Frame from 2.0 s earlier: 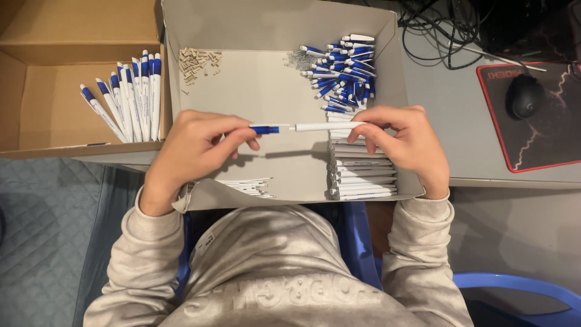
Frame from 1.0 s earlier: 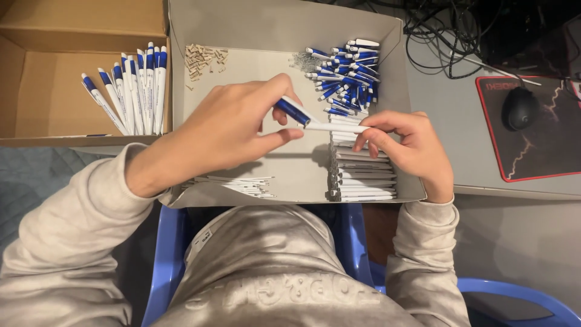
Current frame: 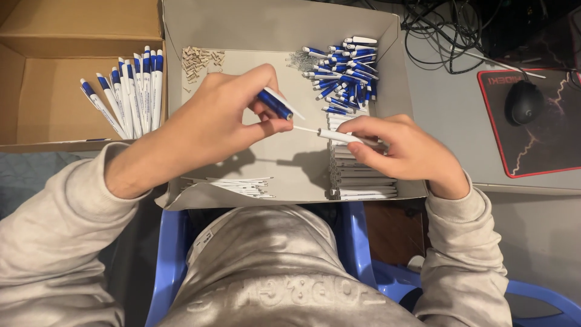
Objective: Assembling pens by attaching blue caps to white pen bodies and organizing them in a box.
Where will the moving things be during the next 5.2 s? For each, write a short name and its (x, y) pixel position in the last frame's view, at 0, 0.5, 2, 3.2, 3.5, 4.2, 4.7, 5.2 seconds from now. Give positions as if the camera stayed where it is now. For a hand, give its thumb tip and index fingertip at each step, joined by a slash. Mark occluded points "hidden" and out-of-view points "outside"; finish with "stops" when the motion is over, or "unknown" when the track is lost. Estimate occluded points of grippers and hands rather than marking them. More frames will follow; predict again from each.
blue pen cap with white clip: (275, 104) (268, 113) (236, 118) (239, 140) (235, 125) (251, 157) (250, 175) (268, 132)
white pen barrel: (352, 139) (360, 138) (371, 107) (313, 50) (333, 101) (359, 191) hidden hidden
thin white ink refill: (316, 131) (301, 137) (267, 138) (230, 175) stops
left hand: (289, 128)/(268, 111) (257, 136)/(246, 120) (229, 131)/(211, 124) (238, 152)/(235, 146) (233, 137)/(243, 126) (250, 166)/(225, 162) (250, 177)/(240, 177) (263, 136)/(273, 119)
right hand: (350, 146)/(339, 136) (360, 142)/(348, 136) (361, 112)/(351, 115) (303, 59)/(315, 44) (335, 103)/(332, 99) (368, 188)/(372, 188) (369, 193)/(377, 192) (338, 172)/(330, 165)

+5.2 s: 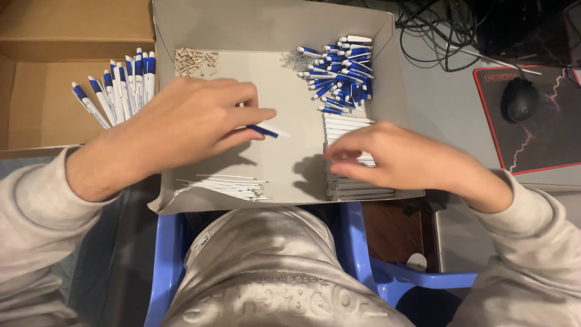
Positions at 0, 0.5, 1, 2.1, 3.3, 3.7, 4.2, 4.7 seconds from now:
blue pen cap with white clip: (262, 129) (278, 116) (291, 95) (288, 100) hidden hidden (357, 32) (357, 32)
white pen barrel with print: (98, 115) (98, 115) (98, 115) (98, 115) (98, 115) (98, 115) (76, 114) (108, 90)
blue pen cap with white clip: (79, 92) (79, 92) (79, 92) (79, 92) (79, 92) (79, 92) (47, 87) (65, 77)
left hand: (257, 133)/(267, 115) (273, 115)/(278, 107) (284, 129)/(254, 120) (274, 127)/(263, 138) unknown
right hand: (334, 168)/(326, 161) (281, 130)/(263, 132) (288, 118)/(277, 108) (282, 115)/(276, 125) (390, 29)/(377, 36) (389, 34)/(382, 45) (352, 90)/(377, 98) (358, 87)/(339, 60)

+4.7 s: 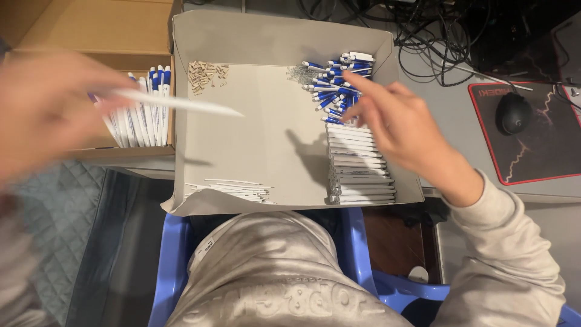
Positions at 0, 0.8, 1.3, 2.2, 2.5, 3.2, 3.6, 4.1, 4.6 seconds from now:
white pen barrel with print: (186, 104) (322, 140) (318, 148) (317, 144) (316, 147) stops
blue pen cap with white clip: (123, 93) (283, 140) (279, 150) (279, 143) (279, 146) stops
left hand: (125, 101)/(133, 90) (267, 156)/(278, 134) (271, 161)/(277, 149) (267, 152)/(281, 135) (267, 150)/(280, 141) (270, 156)/(280, 141) (268, 151)/(276, 147) (268, 153)/(277, 146) (269, 157)/(278, 142)
right hand: (362, 104)/(345, 79) (341, 145)/(334, 143) (336, 145)/(327, 152) (339, 144)/(338, 159) stops

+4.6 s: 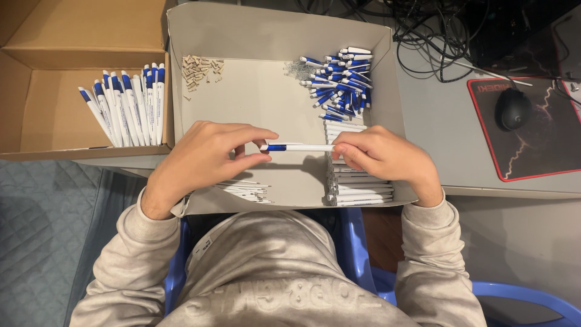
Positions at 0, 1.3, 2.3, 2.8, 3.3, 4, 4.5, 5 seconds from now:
left hand: (267, 157)/(275, 141) (261, 148)/(272, 141) (255, 148)/(268, 139) stops
right hand: (338, 143)/(340, 161) (338, 149)/(332, 153) stops

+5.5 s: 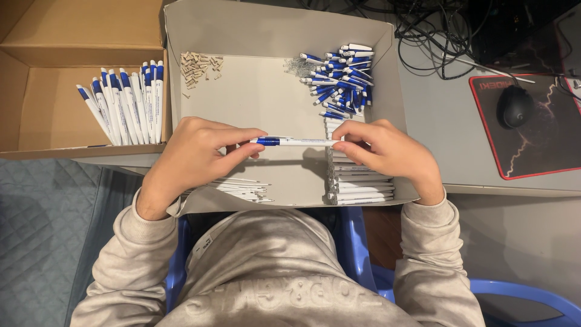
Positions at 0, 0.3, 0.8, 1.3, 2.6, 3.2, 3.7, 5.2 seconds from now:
white pen barrel with print: (311, 142) (311, 142) (311, 142) (312, 143) (314, 148) (319, 133) (335, 125) (339, 133)
blue pen cap with white clip: (269, 141) (269, 141) (269, 141) (270, 142) (273, 145) (259, 126) (236, 91) (242, 37)
left hand: (253, 146)/(267, 137) (253, 145)/(266, 136) (254, 146)/(268, 137) (255, 146)/(268, 138) (259, 144)/(264, 143) (248, 122)/(237, 154) (220, 90)/(237, 93) (238, 36)/(240, 29)
right hand: (340, 143)/(333, 147) (340, 141)/(331, 146) (340, 143)/(332, 147) (340, 145)/(329, 145) (340, 148)/(334, 145) (343, 144)/(337, 139) (353, 137)/(344, 135) (361, 142)/(358, 142)

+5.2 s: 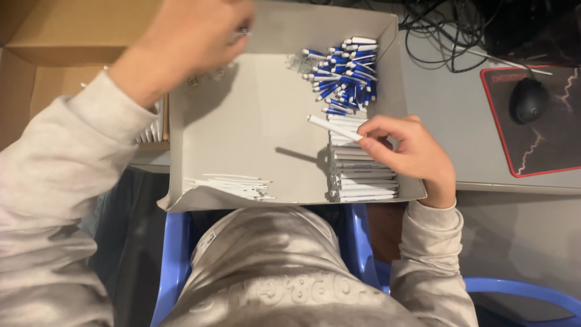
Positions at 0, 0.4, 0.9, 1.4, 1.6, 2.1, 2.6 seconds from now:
white pen barrel with print: (340, 131) (338, 133) (336, 137) (339, 129) (341, 132) (351, 141) (350, 140)
blue pen cap with white clip: (241, 34) (344, 38) (355, 42) (368, 47) stops
left hand: (237, 32)/(239, 25) (326, 32)/(337, 29) (347, 34)/(366, 33) (360, 91)/(336, 82) (309, 142)/(310, 127) (312, 141)/(310, 143) (303, 140)/(296, 145)
right hand: (362, 140)/(360, 140) (361, 144)/(360, 145) (358, 146)/(358, 146) (358, 136)/(361, 141) (358, 138)/(357, 140) (349, 144)/(333, 136) (350, 142)/(337, 138)

